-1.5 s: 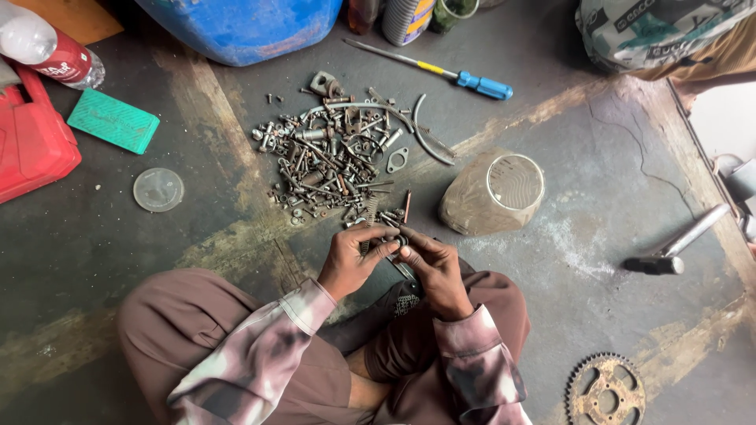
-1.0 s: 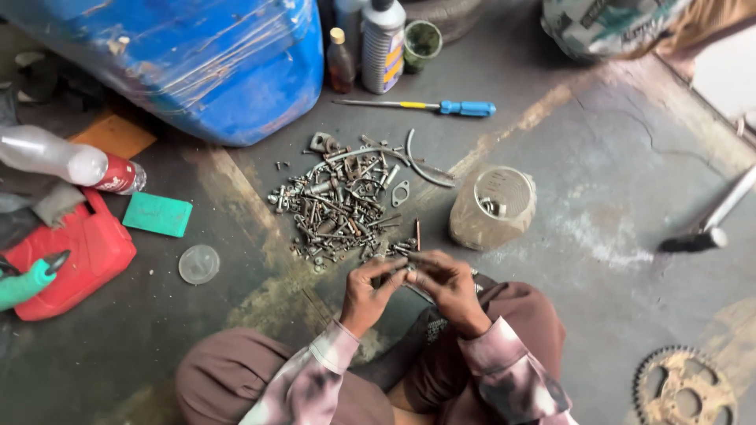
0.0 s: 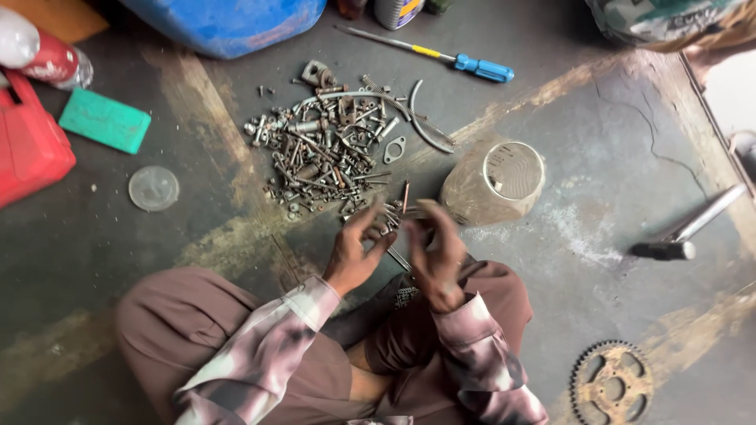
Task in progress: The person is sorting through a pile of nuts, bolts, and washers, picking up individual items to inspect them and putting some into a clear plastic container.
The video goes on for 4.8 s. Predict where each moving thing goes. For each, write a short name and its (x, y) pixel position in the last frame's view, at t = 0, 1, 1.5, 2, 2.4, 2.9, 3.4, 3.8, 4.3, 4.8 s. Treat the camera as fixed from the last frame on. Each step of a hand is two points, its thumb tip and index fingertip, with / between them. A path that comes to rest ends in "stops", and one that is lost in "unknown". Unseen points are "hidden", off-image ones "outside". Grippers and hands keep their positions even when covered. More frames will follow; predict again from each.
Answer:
left hand: (390, 235)/(383, 198) (359, 224)/(355, 206) (358, 234)/(360, 205) (358, 230)/(358, 209) (354, 235)/(359, 204) (353, 227)/(357, 208) (359, 229)/(359, 212) (363, 219)/(362, 211) (388, 230)/(393, 218) (352, 213)/(348, 202)
right hand: (407, 222)/(425, 202) (399, 220)/(398, 200) (405, 218)/(407, 203) (405, 223)/(408, 210) (390, 230)/(391, 219) (365, 235)/(363, 227) (387, 219)/(384, 214) (382, 214)/(375, 221) (403, 201)/(381, 215) (393, 226)/(388, 219)

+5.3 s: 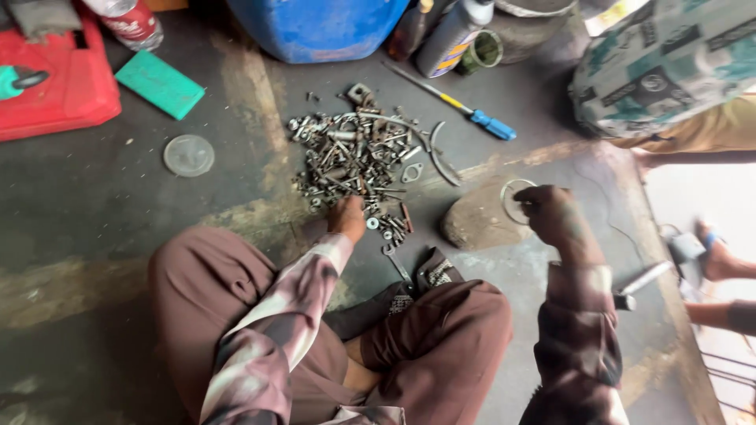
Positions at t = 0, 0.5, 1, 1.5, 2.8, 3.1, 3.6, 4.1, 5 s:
shiny silver washer: (372, 223) (372, 223) (372, 223) (372, 223) (368, 213) (372, 212) (386, 219) (402, 227) (394, 225)
left hand: (360, 208)/(360, 207) (394, 224)/(402, 219) (383, 217)/(388, 206) (371, 233)/(365, 219) (372, 213)/(370, 214) (373, 212)/(376, 210) (385, 215)/(400, 219) (390, 224)/(403, 220) (389, 218)/(397, 222)
right hand: (524, 205)/(515, 195) (418, 239)/(421, 214) (523, 225)/(540, 225) (420, 220)/(417, 209) (386, 224)/(394, 214) (400, 215)/(409, 212) (413, 235)/(422, 233) (418, 231)/(424, 226) (405, 238)/(407, 224)

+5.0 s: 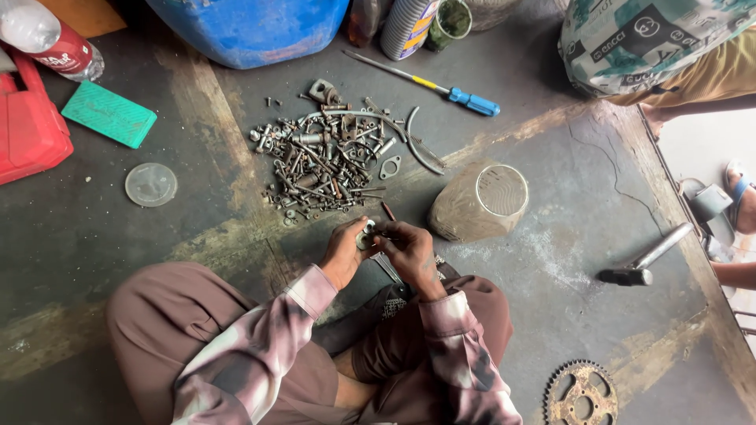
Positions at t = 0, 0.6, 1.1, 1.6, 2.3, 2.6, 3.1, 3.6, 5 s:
large dull washer: (363, 241) (370, 243) (363, 242) (365, 243) (363, 243) (356, 242) (345, 240) (348, 239) hidden
left hand: (363, 219)/(373, 221) (371, 223)/(388, 220) (359, 210)/(380, 223) (358, 210)/(389, 220) (354, 212)/(385, 225) (352, 210)/(383, 224) (331, 207)/(361, 221) (335, 207)/(359, 221) (290, 222)/(275, 206)
right hand: (378, 240)/(378, 225) (383, 231)/(393, 228) (383, 236)/(383, 223) (370, 241)/(377, 225) (372, 244)/(375, 229) (378, 253)/(361, 241) (458, 206)/(461, 202) (490, 208)/(497, 205) (372, 246)/(371, 230)

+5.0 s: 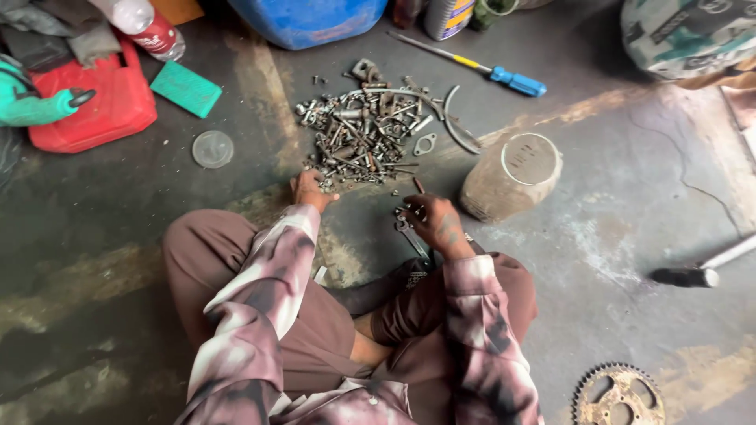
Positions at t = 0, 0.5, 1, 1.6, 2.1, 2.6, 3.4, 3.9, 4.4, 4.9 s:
small metal nut: hidden hidden hidden (393, 210) (525, 177) hidden hidden hidden hidden hidden
left hand: (335, 196)/(323, 180) (338, 185)/(335, 176) (342, 178)/(338, 170) (391, 208)/(398, 206) (389, 193)/(392, 185) (386, 191)/(397, 197) (383, 186)/(395, 197) (382, 186)/(395, 199) (378, 185)/(392, 200) (358, 181)/(382, 195)
right hand: (405, 215)/(406, 200) (399, 223)/(402, 207) (398, 219)/(402, 204) (397, 211)/(396, 195) (513, 181)/(521, 179) (399, 217)/(396, 190) (478, 178)/(487, 172) (417, 193)/(425, 182) (411, 199)/(414, 176) (422, 187)/(414, 159)

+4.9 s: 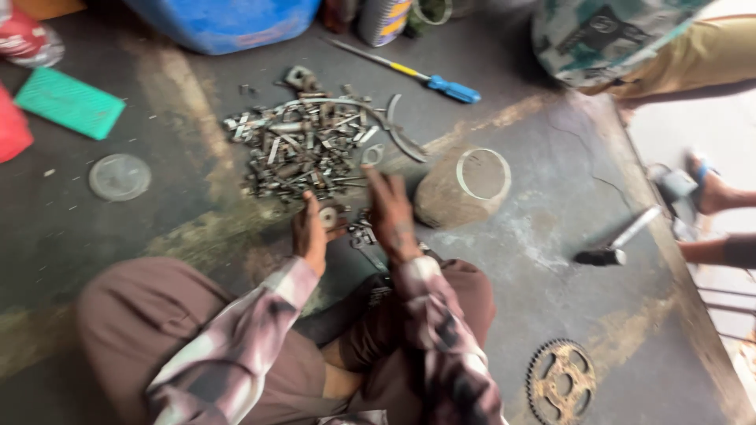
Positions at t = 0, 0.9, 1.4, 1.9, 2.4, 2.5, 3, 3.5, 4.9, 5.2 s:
dark bolt: hidden (349, 205) (482, 181) hidden hidden hidden hidden hidden hidden hidden
left hand: (306, 195)/(333, 206) (324, 191)/(348, 205) (269, 182)/(265, 170) (277, 214)/(278, 209) (285, 218)/(284, 214) (282, 213)/(282, 210) (267, 206)/(263, 203) (298, 191)/(291, 195) (311, 194)/(327, 203) (305, 193)/(314, 205)
right hand: (378, 196)/(368, 169) (350, 230)/(341, 199) (466, 181)/(501, 176) (416, 201)/(430, 198) (328, 240)/(322, 230) (323, 247)/(307, 231) (318, 235)/(298, 210) (307, 238)/(293, 217) (320, 233)/(310, 219) (338, 250)/(328, 236)

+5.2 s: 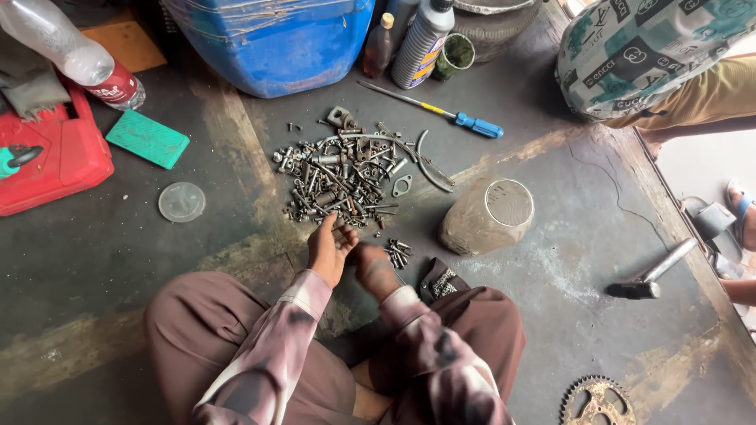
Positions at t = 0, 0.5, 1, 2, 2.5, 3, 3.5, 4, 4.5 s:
handful of small nuts and washers: (341, 240) (373, 256) (361, 251) (374, 254) (382, 256) (379, 256) (376, 258) hidden hidden
left hand: (333, 214)/(340, 225) (369, 231)/(390, 244) (351, 224)/(372, 237) (368, 221)/(393, 235) (365, 218)/(390, 233) (359, 218)/(393, 233) (364, 223)/(390, 234) (370, 224)/(391, 233) (369, 223)/(389, 224)
right hand: (360, 271)/(352, 257) (385, 253)/(377, 245) (407, 243)/(415, 244) (383, 250)/(382, 236) (405, 235)/(406, 225) (494, 219)/(509, 214) (386, 261)/(378, 246) (382, 264)/(380, 248) (382, 265)/(378, 253)

